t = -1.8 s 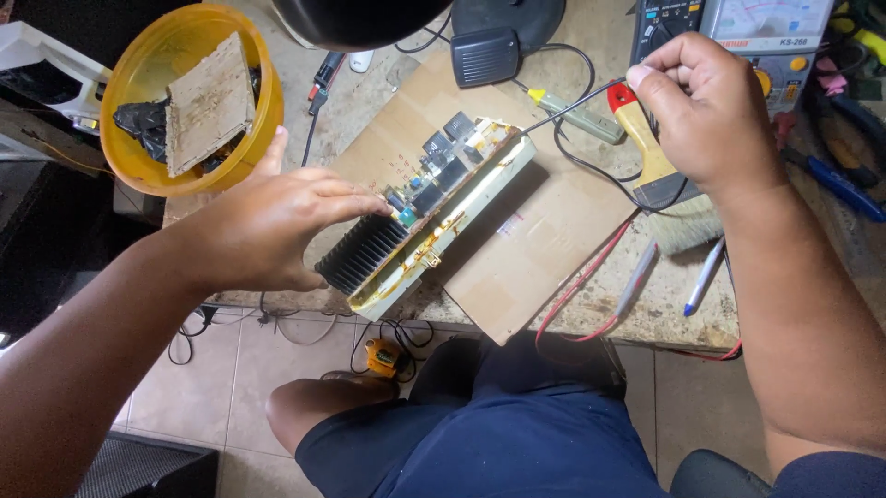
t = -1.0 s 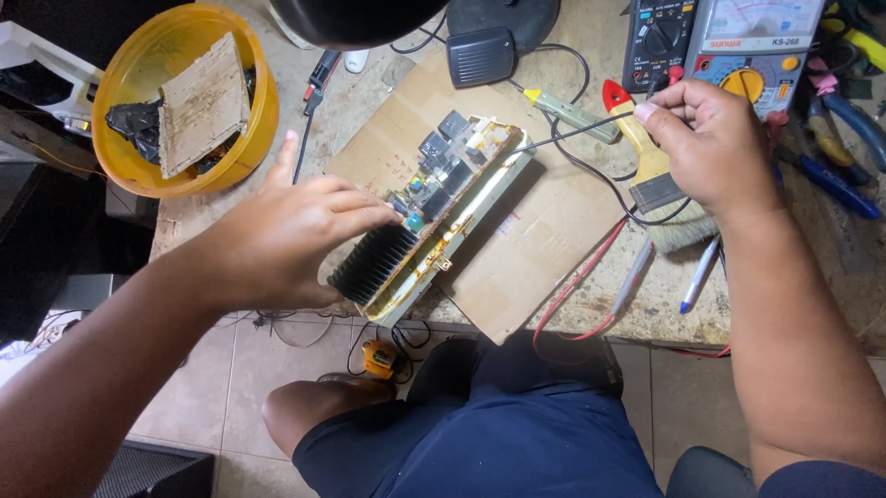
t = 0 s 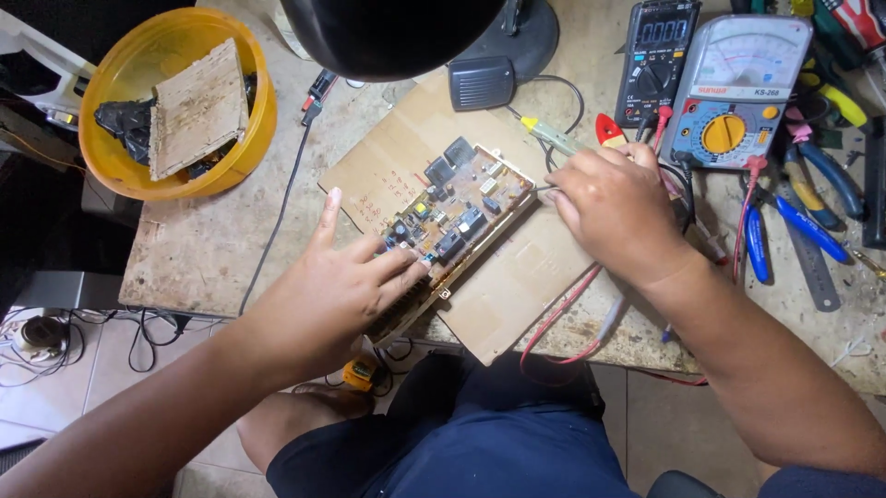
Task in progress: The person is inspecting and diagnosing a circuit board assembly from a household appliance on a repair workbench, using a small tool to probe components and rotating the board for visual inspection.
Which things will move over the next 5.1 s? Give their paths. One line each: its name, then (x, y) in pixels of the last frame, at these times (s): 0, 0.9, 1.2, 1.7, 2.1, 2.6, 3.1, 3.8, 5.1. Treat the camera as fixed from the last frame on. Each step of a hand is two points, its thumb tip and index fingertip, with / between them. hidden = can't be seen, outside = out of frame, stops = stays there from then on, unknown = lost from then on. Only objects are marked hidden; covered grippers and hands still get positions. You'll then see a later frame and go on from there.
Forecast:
circuit board with black heatsink: (443, 228) (443, 228) (442, 229) (426, 231) (429, 230) (411, 238) (397, 245) (436, 253) (446, 246)
cream plastic housing tray: (457, 260) (452, 250) (448, 245) (432, 244) (434, 242) (432, 241) (412, 249) (433, 250) (443, 246)
thin black wire: (548, 188) (587, 212) (575, 212) (575, 212) (532, 252) (521, 263) stops
left hand: (363, 325)/(429, 262) (371, 349)/(434, 266) (369, 351)/(439, 270) (400, 334)/(417, 288) (410, 343)/(413, 309) (399, 344)/(316, 277) (388, 345)/(320, 271) (386, 333)/(330, 281) (388, 334)/(331, 266)
right hand: (552, 194)/(549, 181) (498, 181)/(496, 185) (502, 190)/(495, 189) (570, 167)/(561, 147) (547, 241)/(548, 229) (398, 291)/(373, 287) (413, 303)/(384, 303) (417, 354)/(407, 333) (541, 190)/(547, 159)

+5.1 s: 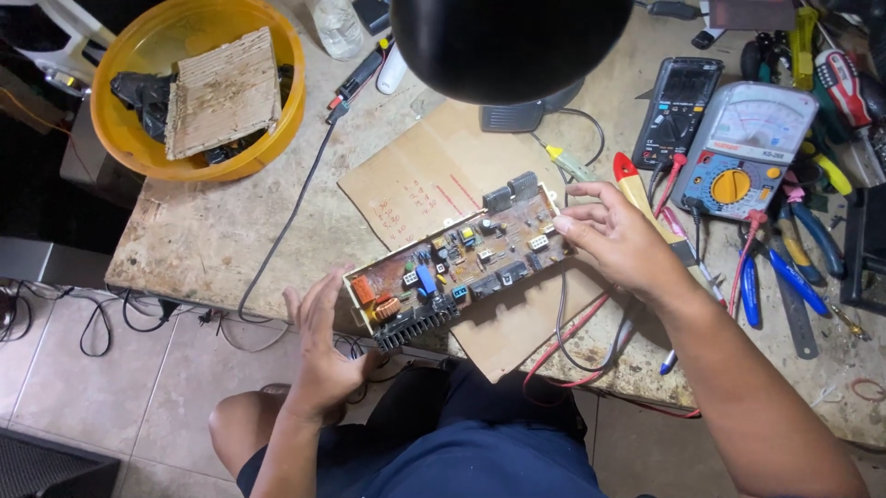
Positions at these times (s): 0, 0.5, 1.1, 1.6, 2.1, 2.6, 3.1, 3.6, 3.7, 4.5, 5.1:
circuit board with black heatsink: (460, 266) (460, 274) (440, 254) (429, 266) (439, 273) (452, 286) (515, 243) (578, 200) (537, 230) (456, 251) (558, 203)
cream plastic housing tray: (457, 266) (454, 270) (448, 260) (443, 265) (435, 268) (410, 278) (395, 281) (401, 273) (408, 285) (396, 286) (421, 276)
left hand: (391, 347)/(342, 274) (377, 344)/(342, 281) (390, 342)/(335, 267) (395, 346)/(340, 268) (384, 351)/(341, 275) (389, 370)/(348, 278) (416, 373)/(354, 261) (427, 353)/(335, 239) (437, 355)/(334, 241) (420, 344)/(320, 244) (411, 350)/(321, 253)
right hand: (560, 223)/(564, 194) (531, 254)/(540, 217) (419, 310)/(401, 295) (430, 321)/(402, 305) (455, 332)/(427, 308) (486, 330)/(451, 323) unknown

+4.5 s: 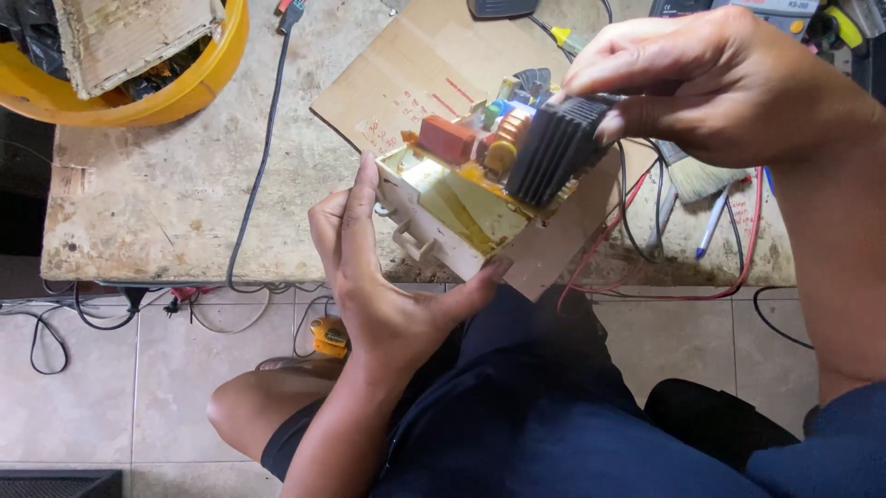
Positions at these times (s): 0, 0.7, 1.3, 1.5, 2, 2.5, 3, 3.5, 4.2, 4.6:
circuit board with black heatsink: (515, 149) (622, 72) (647, 47) (534, 155) (489, 163) (483, 198) (511, 224) (526, 228) (450, 203) (475, 212)
cream plastic housing tray: (468, 196) (489, 182) (479, 187) (466, 196) (445, 212) (455, 215) (473, 229) (456, 241) (460, 213) (477, 220)
left hand: (505, 261)/(359, 159) (487, 273)/(355, 175) (488, 267)/(355, 159) (495, 266)/(355, 158) (472, 281)/(340, 173) (467, 308)/(352, 198) (504, 341)/(387, 247) (497, 346)/(414, 259) (434, 330)/(347, 266) (423, 323)/(340, 252)
right hand: (608, 130)/(569, 95) (707, 63)/(676, 20) (717, 56)/(700, 4) (631, 141)/(594, 115) (576, 145)/(535, 114) (541, 219)/(494, 206) (559, 270)/(524, 243) (574, 252)/(550, 254) (463, 262)/(437, 247) (601, 168)/(605, 133)

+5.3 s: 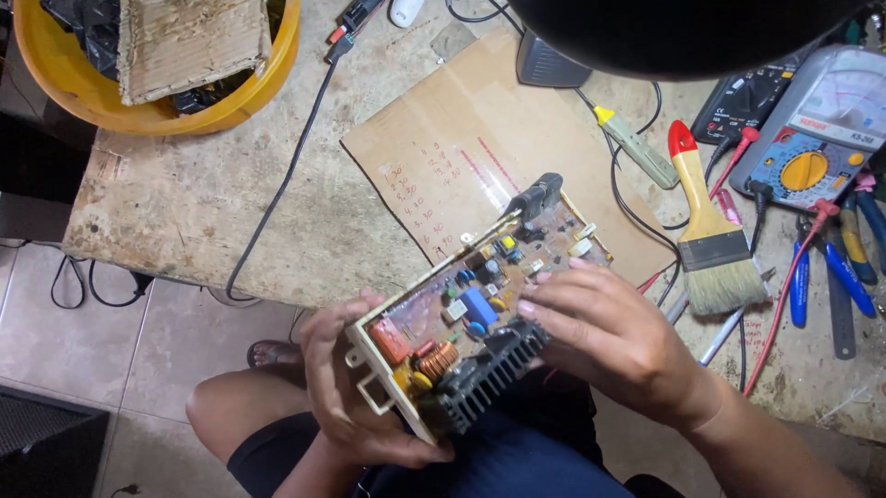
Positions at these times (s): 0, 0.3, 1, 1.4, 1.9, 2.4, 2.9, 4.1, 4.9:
circuit board with black heatsink: (487, 304) (473, 272) (463, 227) (468, 232) (470, 208) (459, 210) (455, 209) (453, 220) (461, 204)
cream plastic housing tray: (471, 304) (459, 282) (467, 254) (469, 271) (466, 271) (455, 269) (452, 272) (451, 269) (456, 253)
thin black wire: (563, 327) (563, 327) (563, 327) (563, 327) (563, 327) (563, 327) (563, 327) (563, 327) (543, 287)
left hand: (440, 461)/(337, 314) (417, 401)/(331, 263) (378, 279)/(343, 226) (387, 303)/(369, 237) (402, 298)/(345, 231) (377, 278)/(320, 225) (434, 322)/(309, 290) (520, 343)/(524, 328) (552, 323)/(554, 314)
right hand: (538, 358)/(522, 307) (533, 306)/(503, 283) (467, 223)/(461, 215) (481, 226)/(482, 231) (485, 190)/(472, 210) (472, 197)/(463, 214) (459, 203)/(457, 214) (456, 217)/(464, 233) (465, 205)/(460, 224)

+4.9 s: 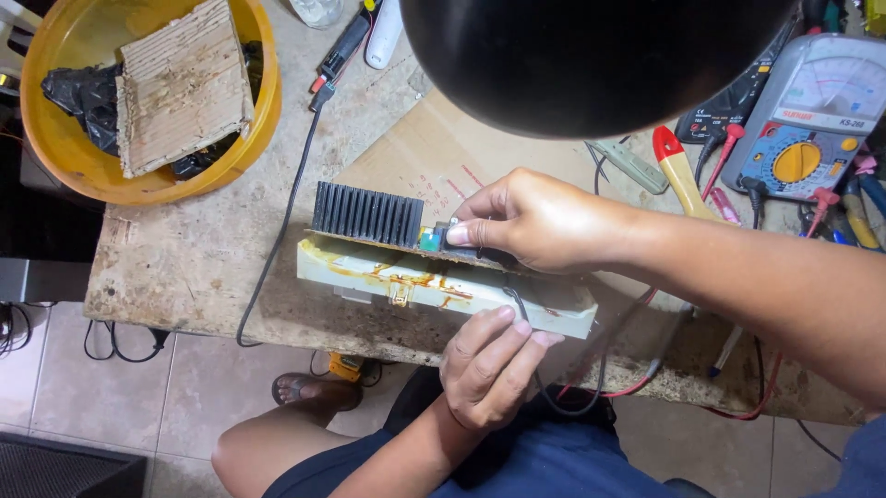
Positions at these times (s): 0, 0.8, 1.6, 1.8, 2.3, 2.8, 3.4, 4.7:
circuit board with black heatsink: (446, 238) (444, 260) (450, 251) (449, 254) (446, 276) (443, 267) (444, 292) (445, 319)
cream plastic housing tray: (446, 286) (443, 298) (448, 292) (446, 293) (447, 307) (444, 301) (448, 316) (451, 323)
thin black wire: (526, 318) (528, 311) (543, 383) (539, 387) (550, 410) (601, 414) stops
left hand: (546, 348)/(546, 339) (551, 353)/(564, 338) (558, 344)/(563, 330) (543, 356)/(561, 333) (550, 365)/(555, 357) (618, 389)/(627, 358) (433, 397)/(343, 409) (376, 398)/(330, 298)
right hand: (449, 239)/(448, 256) (451, 254)/(455, 271) (459, 250)/(470, 255) (458, 258)/(466, 251) (451, 280)/(462, 272) (441, 273)/(449, 267) (450, 326)/(462, 307) (473, 345)/(457, 342)

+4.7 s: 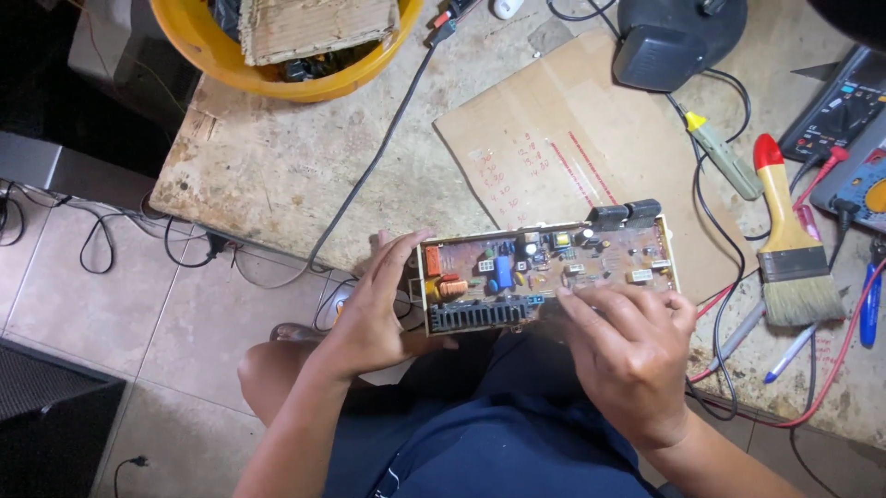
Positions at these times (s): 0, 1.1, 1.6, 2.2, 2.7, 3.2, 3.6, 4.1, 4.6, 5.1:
circuit board with black heatsink: (545, 274) (543, 261) (567, 248) (565, 238) (562, 244) (553, 240) (556, 236) (551, 230) (545, 226) (549, 236)
cream plastic housing tray: (545, 281) (543, 280) (565, 281) (565, 270) (563, 277) (551, 274) (557, 271) (550, 262) (545, 259) (550, 270)
thin black wire: (706, 401) (706, 401) (706, 401) (706, 401) (706, 401) (706, 401) (706, 401) (729, 268) (737, 268) (711, 293)
left hand: (452, 343)/(423, 235) (457, 342)/(412, 219) (457, 329)/(414, 219) (460, 309)/(422, 215) (459, 319)/(417, 213) (450, 314)/(417, 210) (453, 313)/(418, 210) (449, 304)/(409, 213) (446, 293)/(397, 215) (456, 299)/(417, 214)
right hand: (571, 304)/(560, 297) (730, 296)/(722, 264) (687, 290)/(708, 243) (685, 289)/(689, 219) (667, 294)/(674, 238) (644, 280)/(643, 236) (694, 306)/(702, 234) (718, 255)/(726, 246) (724, 252)/(743, 255) (699, 300)/(696, 285)

